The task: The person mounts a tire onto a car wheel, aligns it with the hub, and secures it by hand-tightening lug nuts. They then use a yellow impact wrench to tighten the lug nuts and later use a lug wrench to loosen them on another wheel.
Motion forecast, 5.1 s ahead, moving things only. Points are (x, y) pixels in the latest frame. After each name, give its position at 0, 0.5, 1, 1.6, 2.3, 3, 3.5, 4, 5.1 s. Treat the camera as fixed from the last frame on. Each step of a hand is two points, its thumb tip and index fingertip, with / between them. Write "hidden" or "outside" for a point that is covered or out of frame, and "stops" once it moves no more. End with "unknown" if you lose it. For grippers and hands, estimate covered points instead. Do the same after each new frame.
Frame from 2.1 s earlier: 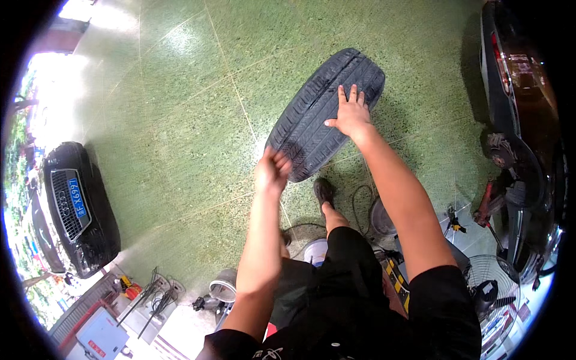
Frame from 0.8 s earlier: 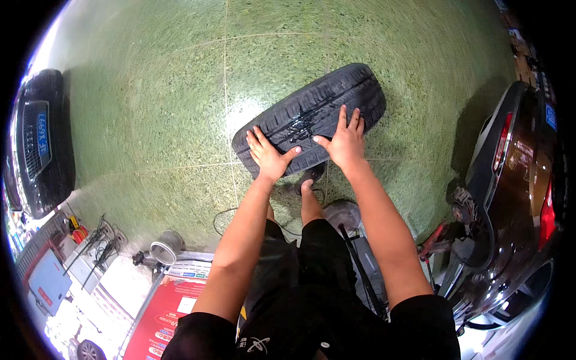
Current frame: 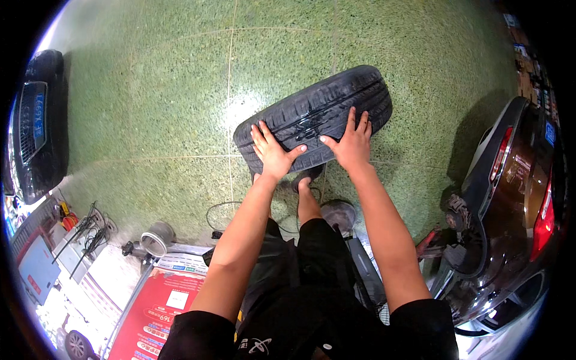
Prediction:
car wheel with black tire and silver rim: (312, 120) (308, 119) (308, 117) (310, 126) (347, 133) (387, 151) (430, 190) (448, 208) (448, 235)
right hand: (324, 138)/(356, 108) (328, 140)/(358, 109) (327, 142)/(358, 112) (321, 90)/(324, 86) (359, 150)/(376, 133) (390, 178)/(381, 182) (420, 207)/(407, 203) (437, 203)/(425, 212) (445, 251)/(435, 254)

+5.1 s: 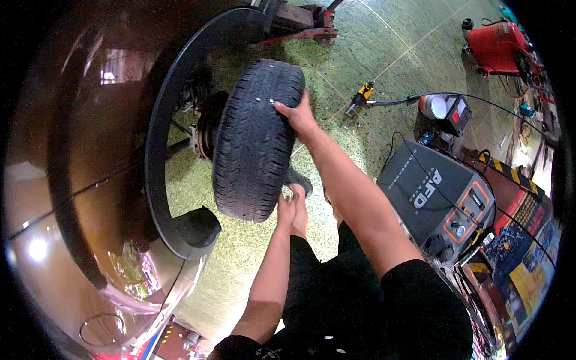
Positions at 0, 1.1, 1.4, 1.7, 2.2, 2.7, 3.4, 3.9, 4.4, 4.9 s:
car wheel with black tire and silver rim: (257, 139) (225, 132) (228, 138) (229, 134) (212, 128) (209, 125) (206, 124) (206, 123) (215, 127) (232, 117)
left hand: (298, 192)/(283, 186) (223, 170)/(219, 160) (225, 167)/(223, 158) (225, 166)/(224, 158) (225, 171)/(219, 166) (226, 171)/(217, 164) (227, 170)/(220, 162) (223, 170)/(213, 162) (220, 166)/(214, 157) (219, 162)/(216, 157)
right hand: (277, 105)/(302, 89) (289, 118)/(281, 120) (285, 113)/(277, 111) (283, 110)/(276, 109) (274, 103)/(266, 102) (272, 98)/(265, 97) (271, 95)/(263, 93) (271, 98)/(264, 97) (269, 92)/(258, 96) (271, 91)/(262, 99)

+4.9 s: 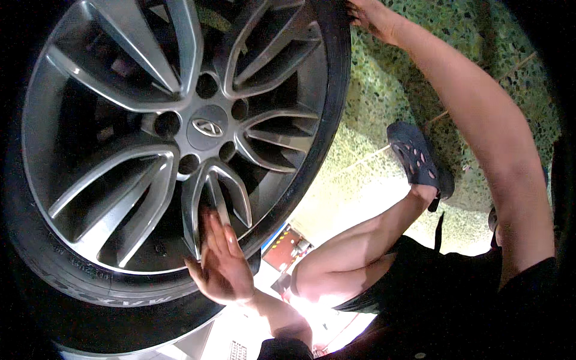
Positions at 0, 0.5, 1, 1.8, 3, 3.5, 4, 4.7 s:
car wheel with black tire and silver rim: (184, 135) (174, 137) (188, 138) (174, 118) (186, 125) (181, 125) (179, 124) (161, 142)
left hand: (182, 263)/(198, 222) (151, 292)/(129, 302) (142, 293)/(126, 302) (150, 302)/(135, 316) (138, 298)/(127, 310) unknown
right hand: outside/(327, 1) outside outside outside (351, 2)/(344, 1) (354, 1)/(353, 4) (360, 6)/(351, 6) outside

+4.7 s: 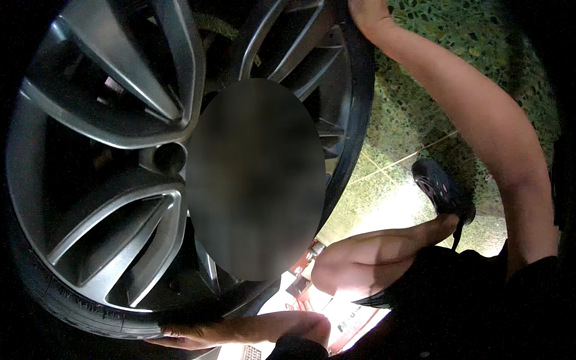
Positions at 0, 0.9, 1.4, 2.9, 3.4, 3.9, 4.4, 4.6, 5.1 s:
car wheel with black tire and silver rim: (176, 157) (215, 142) (195, 148) stops
long silver socket: hidden hidden hidden hidden hidden (456, 183) (224, 232) (202, 236) (188, 227)
silver lug bolt: hidden hidden hidden hidden (506, 135) (386, 109) (202, 182) (188, 201) hidden

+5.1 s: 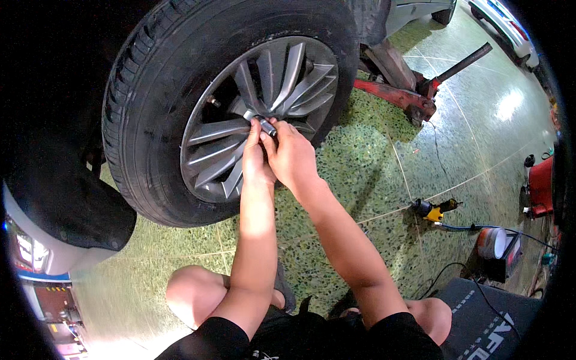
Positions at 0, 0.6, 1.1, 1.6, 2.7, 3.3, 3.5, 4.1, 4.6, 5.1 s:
long silver socket: (266, 126) (271, 134) (255, 126) (249, 126) (253, 128) (342, 157) (344, 157) (304, 135) (281, 118) (283, 119)
bunch of silver lug bolts: (363, 239) (363, 239) (363, 239) (363, 239) (348, 240) (323, 171) (317, 171) hidden hidden hidden
silver lug bolt: hidden hidden hidden hidden hidden hidden (325, 165) (286, 123) hidden hidden
left hand: (251, 122)/(266, 120) (256, 123)/(271, 126) (250, 135)/(264, 128) (252, 127)/(263, 124) (346, 246)/(346, 238) (332, 171)/(331, 164) (325, 171)/(326, 162) (297, 133)/(305, 133) (268, 116)/(286, 112) (270, 115)/(283, 119)
right hand: (266, 134)/(276, 124) (271, 141)/(281, 139) (261, 132)/(271, 139) (261, 131)/(270, 136) (262, 125)/(263, 146) (348, 150)/(348, 148) (348, 150)/(348, 146) (318, 142)/(307, 134) (285, 123)/(291, 119) (286, 118)/(291, 130)

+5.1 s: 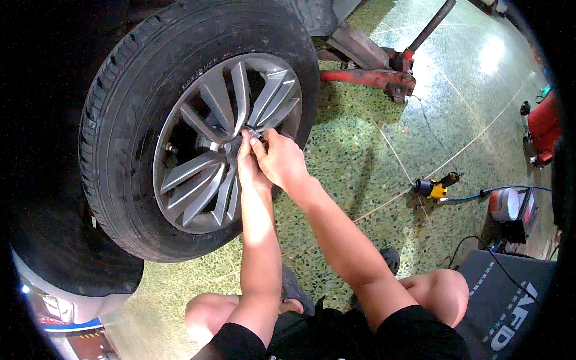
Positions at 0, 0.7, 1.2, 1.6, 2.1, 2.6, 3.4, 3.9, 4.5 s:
long silver socket: (255, 135) (249, 133) (252, 132) (249, 133) (287, 157) (290, 159) (261, 143) stops
left hand: (242, 134)/(255, 135) (258, 159)/(269, 154) (298, 174)/(306, 172) (283, 173)/(287, 170) (261, 159)/(273, 153) (274, 151)/(286, 148) (257, 148)/(270, 139) (255, 138)/(269, 139) (251, 146)/(265, 148)
right hand: (255, 135)/(265, 144) (250, 134)/(258, 148) (248, 131)/(262, 135) (247, 128)/(258, 140) (297, 155)/(300, 163) (298, 155)/(299, 169) (269, 146)/(272, 153) (271, 136)/(273, 149) (266, 139)/(266, 155)

